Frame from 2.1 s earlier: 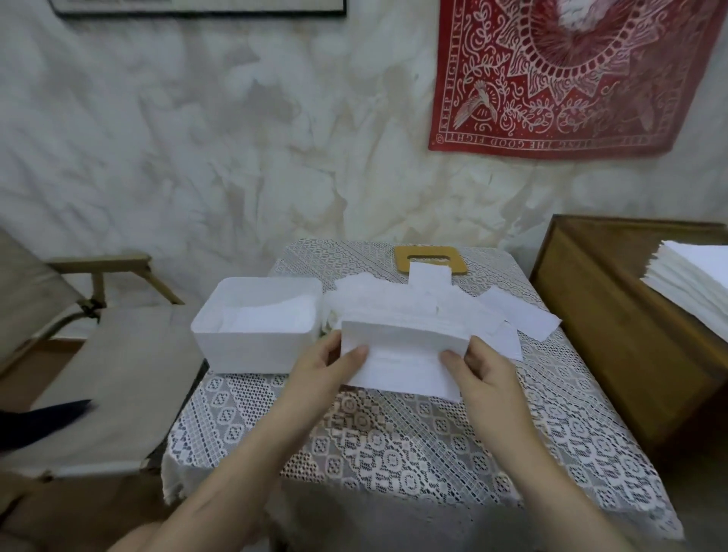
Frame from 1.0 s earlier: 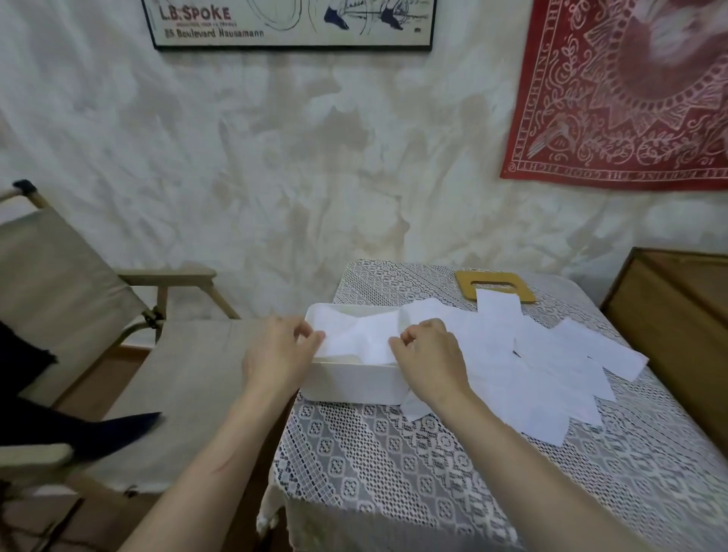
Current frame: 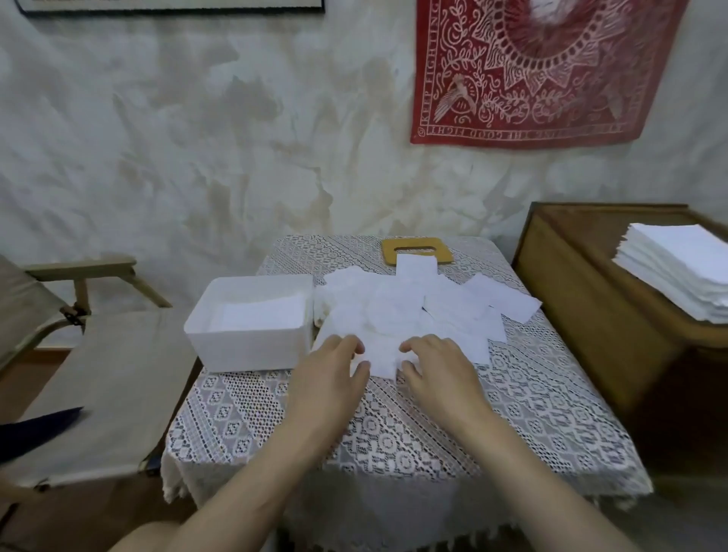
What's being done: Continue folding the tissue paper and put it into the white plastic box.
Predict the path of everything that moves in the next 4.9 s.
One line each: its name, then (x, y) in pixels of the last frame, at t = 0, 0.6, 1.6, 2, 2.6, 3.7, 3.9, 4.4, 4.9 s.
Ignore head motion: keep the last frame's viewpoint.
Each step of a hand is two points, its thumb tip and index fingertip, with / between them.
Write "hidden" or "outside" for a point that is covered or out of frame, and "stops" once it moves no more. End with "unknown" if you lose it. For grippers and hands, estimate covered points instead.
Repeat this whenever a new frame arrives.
white tissue stack: (370, 351) (362, 346) (409, 376) (408, 374) (382, 371) (350, 380) (355, 370) (373, 367) (384, 366)
white tissue sheet: hidden hidden hidden hidden (392, 306) (392, 306) (392, 309) (434, 348) (436, 351)
left hand: (368, 351)/(362, 342) (363, 353)/(354, 337) (376, 343)/(369, 344) (380, 353)/(373, 343) (364, 352)/(367, 354) (331, 357)/(341, 364) (335, 351)/(344, 356) (354, 347)/(363, 349) (371, 350)/(374, 346)
right hand: (405, 355)/(400, 341) (366, 321)/(364, 320) (428, 376)/(445, 391) (411, 340)/(438, 370) (394, 349)/(394, 356) (411, 328)/(413, 316) (410, 325)/(409, 328) (471, 358)/(463, 358) (439, 340)/(452, 351)

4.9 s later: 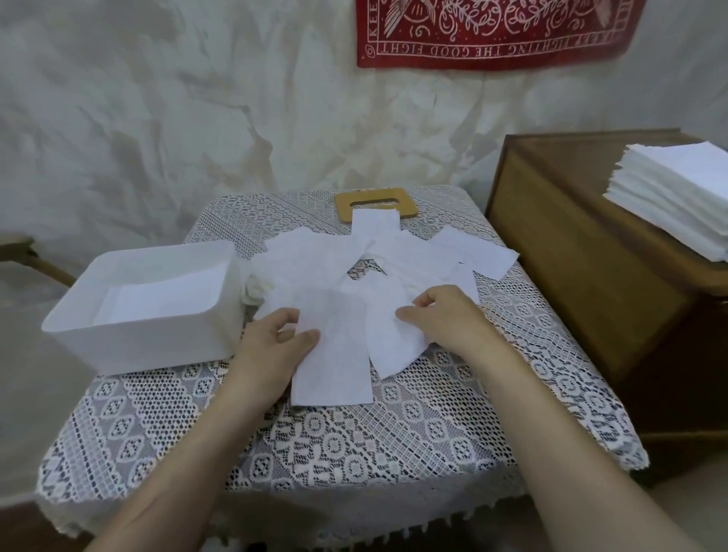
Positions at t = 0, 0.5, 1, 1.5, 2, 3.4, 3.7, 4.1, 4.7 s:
white tissue stack: (332, 347) (328, 350) (329, 335) (331, 340) (333, 339) (346, 336) (344, 334) (324, 324) (309, 331)
white tissue sheet: (391, 326) (399, 347) (376, 321) (365, 333) (362, 331) (342, 336) (340, 335) hidden hidden
left hand: (315, 329)/(319, 324) (310, 335)/(314, 324) (318, 325)/(325, 308) (317, 322)/(334, 309) (316, 327)/(334, 306) (309, 305)/(331, 302) (320, 321)/(329, 300) (312, 315)/(318, 304) (293, 329)/(299, 310)
right hand: (400, 309)/(417, 320) (408, 328)/(441, 338) (395, 300)/(393, 305) (373, 315)/(370, 314) (381, 306)/(379, 312) (366, 311)/(359, 313) (360, 306)/(370, 298) (370, 305)/(369, 313) (364, 327)/(372, 311)

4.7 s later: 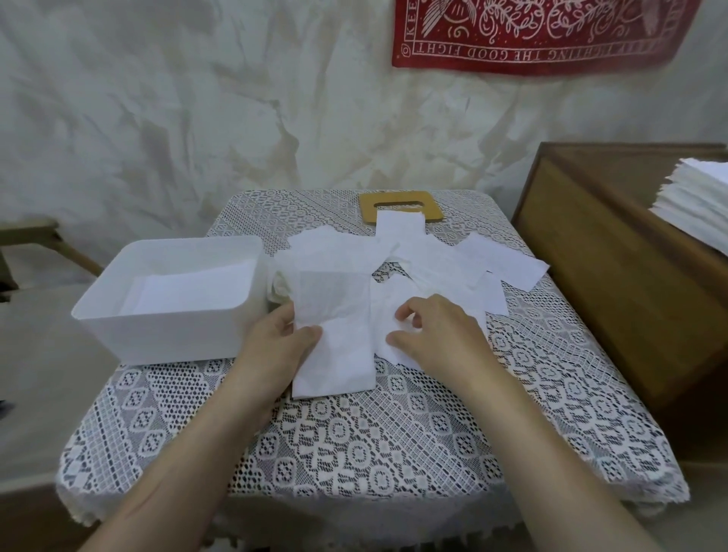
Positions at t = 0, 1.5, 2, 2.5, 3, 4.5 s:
white tissue stack: (334, 333) (345, 342) (343, 343) (336, 341) (322, 343) (361, 341)
white tissue sheet: (395, 321) (425, 344) (409, 346) (404, 344) (401, 357) (385, 332)
left hand: (318, 330)/(326, 311) (328, 331)/(341, 319) (325, 332)/(338, 319) (318, 329)/(330, 315) (304, 329)/(321, 315) (334, 323)/(352, 312)
right hand: (390, 332)/(398, 317) (427, 343)/(451, 322) (386, 330)/(414, 336) (411, 321)/(413, 331) (381, 330)/(390, 351) (410, 302)/(404, 308)

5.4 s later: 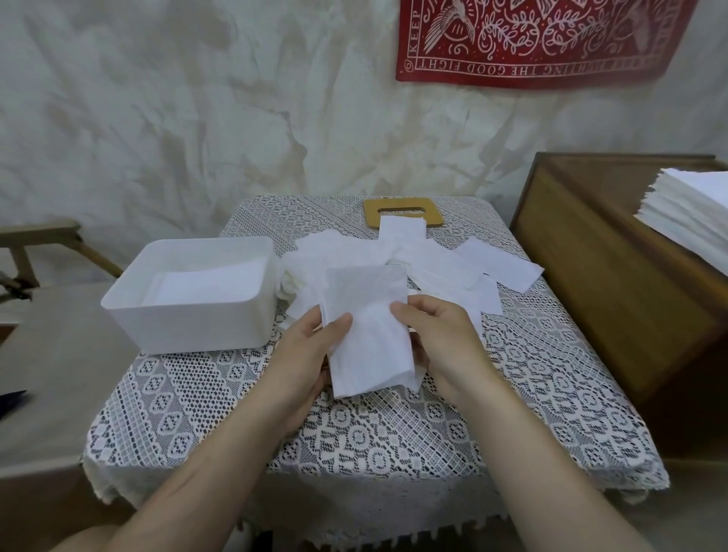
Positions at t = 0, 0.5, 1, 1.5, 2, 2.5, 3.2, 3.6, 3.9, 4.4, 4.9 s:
white tissue stack: (369, 331) (365, 333) (344, 325) (331, 332) (328, 334) (320, 340) (328, 337) (337, 334) (341, 335) (346, 328) (363, 342)
white tissue sheet: hidden hidden (403, 351) (397, 337) (395, 339) (395, 346) (401, 337) (413, 330) (416, 329) (428, 322) (393, 331)
left hand: (346, 315)/(355, 302) (340, 313)/(351, 300) (331, 311)/(332, 298) (316, 321)/(325, 309) (315, 324)/(323, 311) (305, 327)/(319, 317) (314, 322)/(324, 310) (325, 319)/(332, 305) (328, 319)/(336, 304) (327, 308)/(340, 303) (338, 306)/(353, 304)
right hand: (392, 307)/(384, 308) (392, 305)/(397, 313) (384, 317)/(387, 330) (399, 329)/(406, 332) (404, 326)/(406, 335) (415, 328)/(419, 331) (415, 309)/(421, 314) (438, 313)/(441, 298) (443, 314)/(439, 300) (453, 296)/(452, 296) (419, 300)/(411, 298)

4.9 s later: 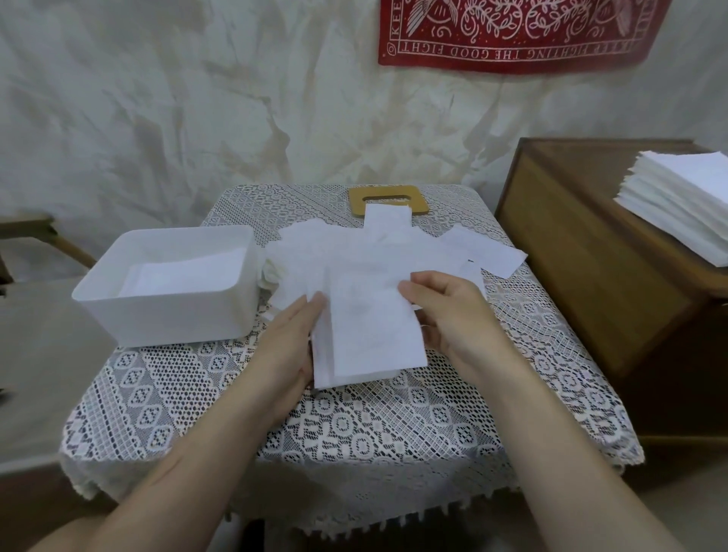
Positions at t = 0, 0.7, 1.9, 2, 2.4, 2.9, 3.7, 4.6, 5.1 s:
white tissue stack: (347, 330) (356, 324) (329, 310) (328, 310) (327, 311) (329, 311) (330, 311) (362, 330) (352, 320)
white tissue sheet: (377, 318) (358, 323) hidden hidden hidden hidden hidden hidden hidden
white tissue sheet: hidden hidden (396, 316) (397, 317) (397, 317) (411, 317) (421, 292) (364, 329) (354, 319)
left hand: (320, 294)/(336, 292) (338, 305)/(346, 293) (325, 298)/(323, 291) (322, 301)/(321, 291) (320, 302)/(320, 290) (323, 302)/(322, 289) (314, 294)/(320, 284) (341, 295)/(359, 294) (333, 297)/(347, 288)
right hand: (402, 286)/(394, 284) (383, 290)/(390, 292) (426, 301)/(423, 307) (430, 303)/(430, 299) (429, 300)/(428, 302) (452, 300)/(461, 281) (448, 264)/(441, 281) (384, 294)/(387, 300) (375, 300)/(377, 299)

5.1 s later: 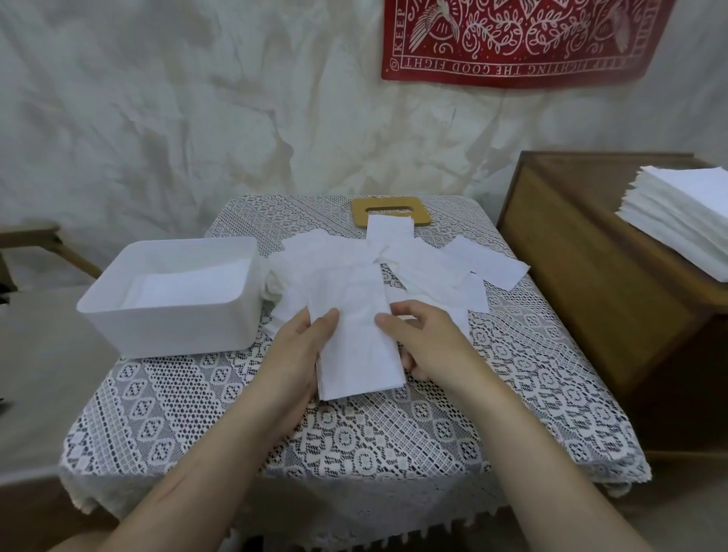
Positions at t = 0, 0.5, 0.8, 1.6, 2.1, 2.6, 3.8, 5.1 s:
white tissue stack: (355, 332) (345, 329) (330, 323) (328, 324) (324, 328) (329, 333) (324, 330) (361, 335)
white tissue sheet: hidden (437, 310) (437, 310) (406, 318) (409, 344) (413, 343) (402, 325) (364, 335)
left hand: (335, 310)/(349, 301) (338, 318)/(337, 302) (324, 317)/(325, 298) (320, 316)/(324, 303) (319, 317)/(323, 305) (324, 321)/(323, 302) (315, 315)/(320, 305) (346, 314)/(355, 304)
right hand: (378, 313)/(380, 312) (381, 321)/(377, 324) (419, 319)/(422, 306) (401, 333)/(402, 339) (389, 353)/(397, 363) (429, 327)/(436, 337) (411, 306)/(423, 324) (374, 314)/(381, 321)

